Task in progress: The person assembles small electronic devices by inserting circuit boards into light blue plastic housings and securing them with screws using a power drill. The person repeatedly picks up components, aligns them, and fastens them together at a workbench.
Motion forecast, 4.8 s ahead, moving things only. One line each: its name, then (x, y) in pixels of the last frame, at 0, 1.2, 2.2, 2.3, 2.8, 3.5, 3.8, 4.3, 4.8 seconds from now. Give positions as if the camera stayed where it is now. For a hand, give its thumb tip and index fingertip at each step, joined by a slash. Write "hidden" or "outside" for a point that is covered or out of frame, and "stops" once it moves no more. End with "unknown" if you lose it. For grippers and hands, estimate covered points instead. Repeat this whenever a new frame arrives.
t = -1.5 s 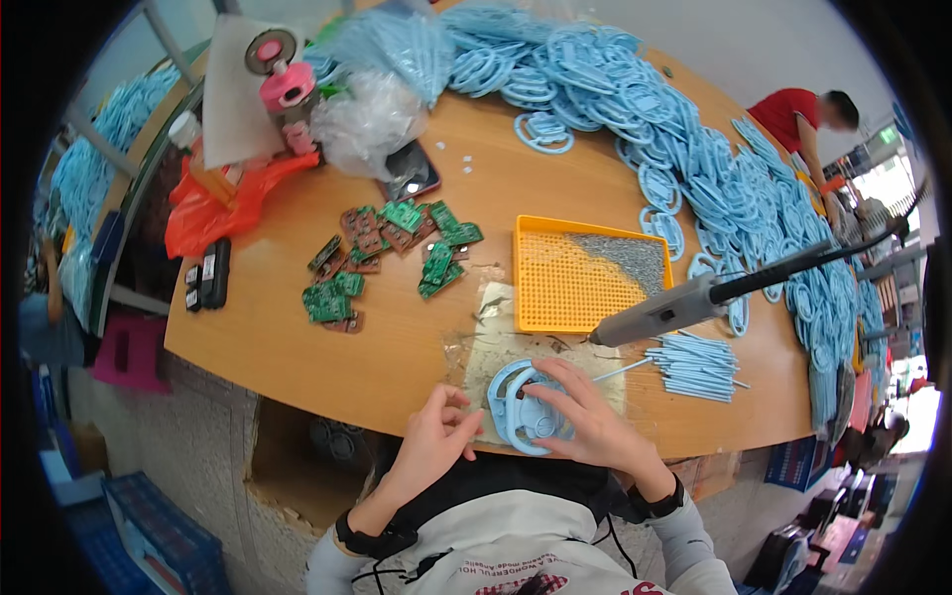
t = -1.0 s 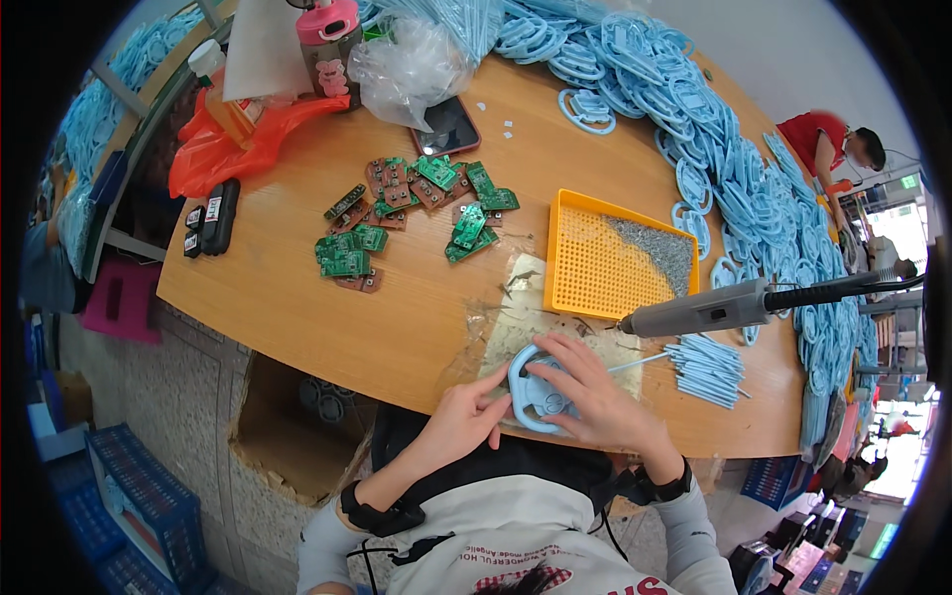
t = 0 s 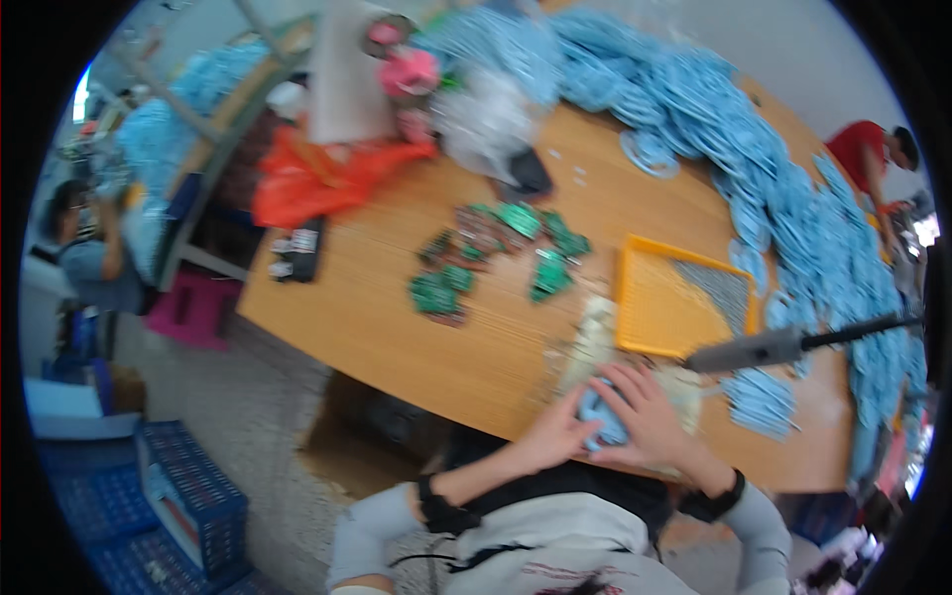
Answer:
light blue steering-wheel housing with antenna: (604, 414) (604, 398) (621, 440) (624, 447) (644, 458) (612, 430) (627, 421) (635, 421) (639, 420)
gray electric screwdriver: (748, 351) (748, 351) (748, 351) (748, 351) (748, 351) (748, 351) (754, 368) (817, 304) (777, 249)
left hand: (596, 423)/(596, 384) (607, 395)/(604, 358) (587, 462)/(604, 419) (609, 463)/(632, 416) (633, 476)/(644, 440) (611, 469)/(640, 453) (609, 465)/(646, 450) (618, 464)/(650, 434) (619, 456)/(651, 434)
right hand: (595, 453)/(596, 385) (590, 428)/(605, 368) (656, 450)/(645, 425) (653, 448)/(642, 430) (662, 477)/(656, 449) (720, 389)/(762, 358) (693, 355)/(726, 335) (808, 344)/(778, 302) (754, 283)/(734, 255)

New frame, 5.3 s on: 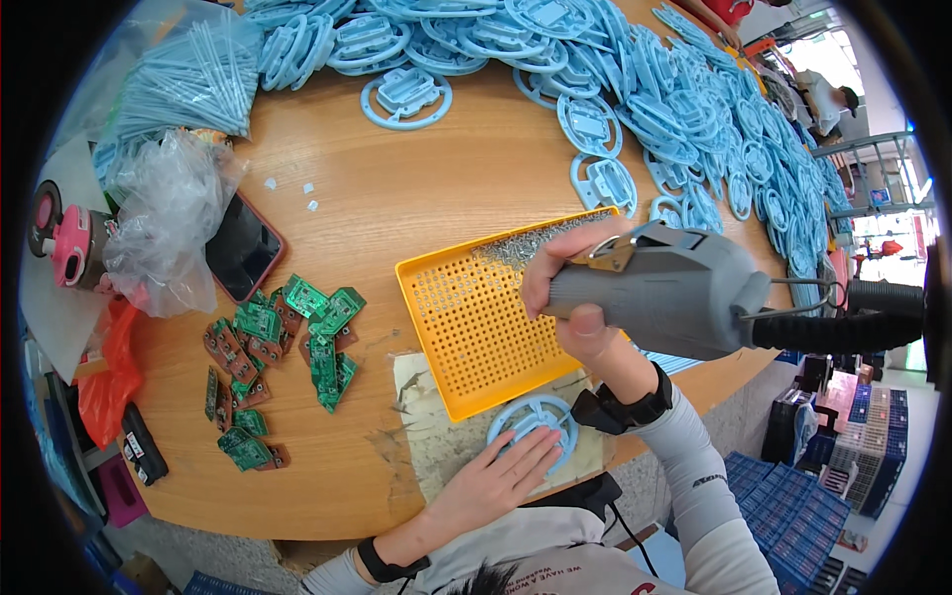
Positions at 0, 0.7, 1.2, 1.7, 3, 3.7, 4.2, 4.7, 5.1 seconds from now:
gray electric screwdriver: (652, 290) (646, 293) (706, 480) (723, 488) (744, 482) (723, 499) (673, 486) (651, 499) (653, 504)
right hand: (572, 326)/(556, 236) (598, 308)/(563, 229) (680, 541)/(668, 434) (768, 532)/(716, 466) (764, 518)/(722, 457) (731, 550)/(686, 474) (644, 542)/(629, 440) (615, 546)/(615, 454) (603, 543)/(600, 452)

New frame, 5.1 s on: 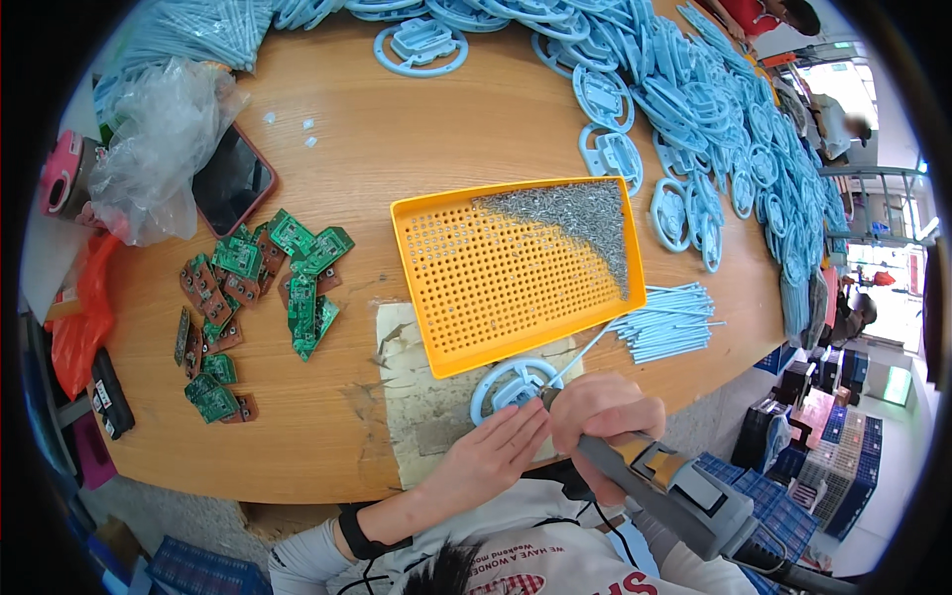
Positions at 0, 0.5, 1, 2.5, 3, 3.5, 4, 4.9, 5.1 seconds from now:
gray electric screwdriver: (654, 480) (739, 440) (712, 252) (675, 503) (662, 504) (762, 397) (733, 325) (641, 493) (631, 491)
right hand: (592, 523)/(596, 422) (715, 496)/(701, 398) (678, 265)/(628, 187) (630, 541)/(629, 458) (610, 539)/(607, 458) (755, 440)/(724, 340) (713, 341)/(693, 264) (594, 541)/(572, 435) (584, 538)/(564, 430)

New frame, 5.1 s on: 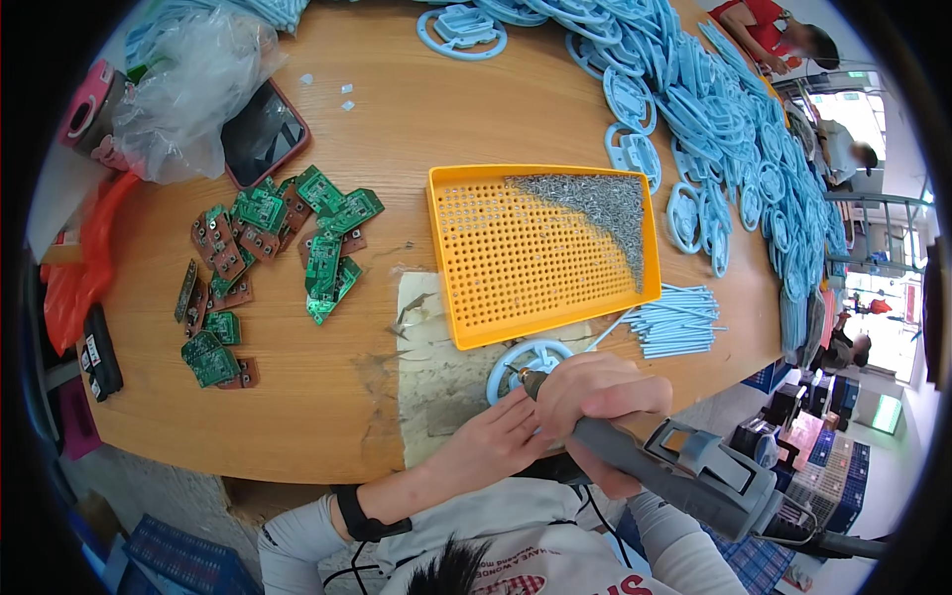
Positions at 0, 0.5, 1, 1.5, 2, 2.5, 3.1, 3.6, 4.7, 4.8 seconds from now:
gray electric screwdriver: (662, 463) (630, 481) (704, 424) (659, 191) (662, 206) (672, 505) (602, 545) (640, 495) (643, 324) (634, 329)
left hand: (534, 445)/(543, 431) (533, 447)/(544, 434) (541, 442)/(549, 419) (534, 434)/(555, 409) (541, 437)/(553, 410) (555, 454)/(565, 412) (550, 443)/(563, 405) (566, 450)/(586, 412) (539, 451)/(540, 432) (540, 453)/(542, 432)
right hand: (611, 516)/(597, 400) (553, 519)/(549, 407) (658, 486)/(620, 380) (600, 209)/(541, 135) (596, 226)/(546, 147) (648, 563)/(610, 471) (564, 576)/(547, 504) (578, 552)/(547, 475) (536, 389)/(492, 258) (533, 389)/(486, 264)

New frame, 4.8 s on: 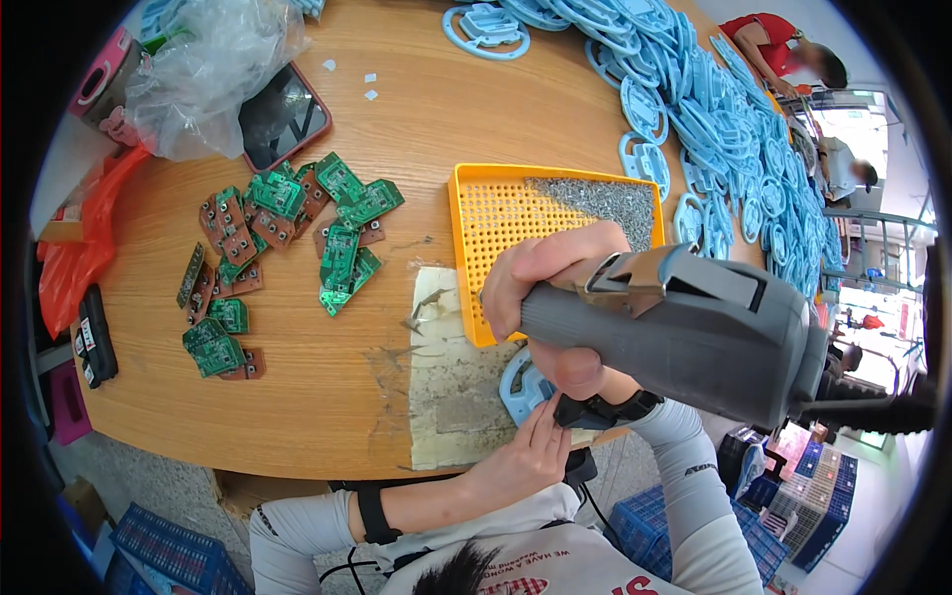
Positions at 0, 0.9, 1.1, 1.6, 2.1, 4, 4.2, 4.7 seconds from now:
gray electric screwdriver: (666, 330) (757, 466) (711, 509) (670, 529) (697, 534) (778, 329) (747, 222) (709, 211)
left hand: (544, 453)/(546, 432) (526, 469)/(531, 434) (532, 450)/(562, 409) (540, 446)/(569, 411) (546, 461)/(547, 454) (535, 433)/(567, 409) stops
right hand: (577, 384)/(522, 262) (768, 532)/(736, 438) (685, 555)/(668, 481) (638, 568)/(635, 497) (682, 579)/(666, 518) (780, 384)/(719, 277) (702, 229)/(661, 151) (638, 210)/(614, 158)

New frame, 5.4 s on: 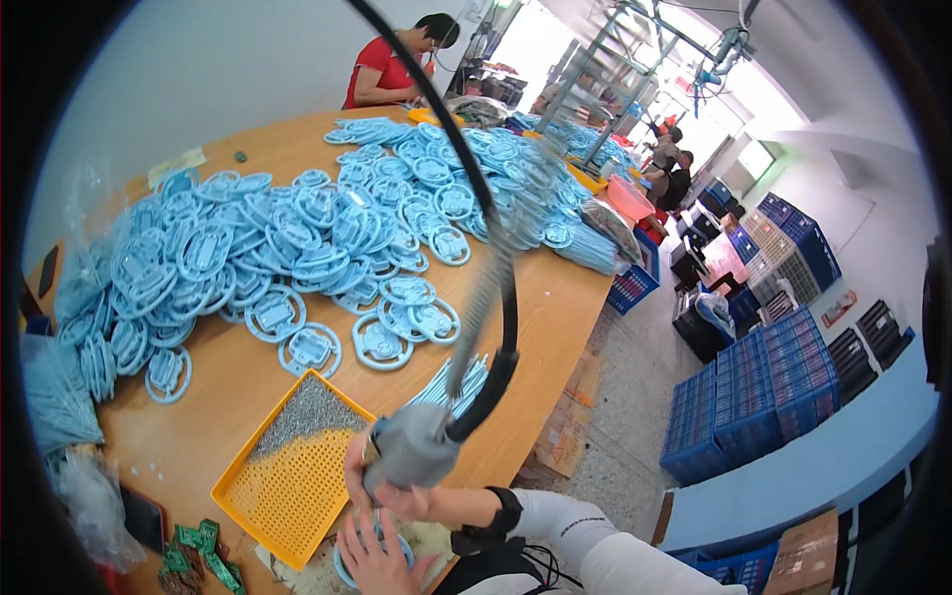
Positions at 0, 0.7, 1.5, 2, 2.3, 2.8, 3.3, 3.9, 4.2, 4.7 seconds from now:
gray electric screwdriver: (409, 451) (452, 499) (436, 534) (426, 551) (438, 554) (425, 527) (424, 532) (434, 544) (424, 564) (446, 557)
left hand: (419, 555)/(381, 515) (409, 564)/(383, 534) (414, 561)/(395, 541) (393, 559)/(376, 558) (398, 565)/(389, 559) (399, 569)/(391, 561) (423, 566)/(387, 535) (422, 566)/(397, 544) stops
right hand: (371, 499)/(342, 448) (424, 548)/(381, 503) (402, 581)/(376, 529) (429, 582)/(383, 537) (463, 586)/(400, 555) (455, 555)/(390, 530) (423, 563)/(381, 516) (412, 585)/(371, 541) outside/(364, 553) outside/(373, 563)

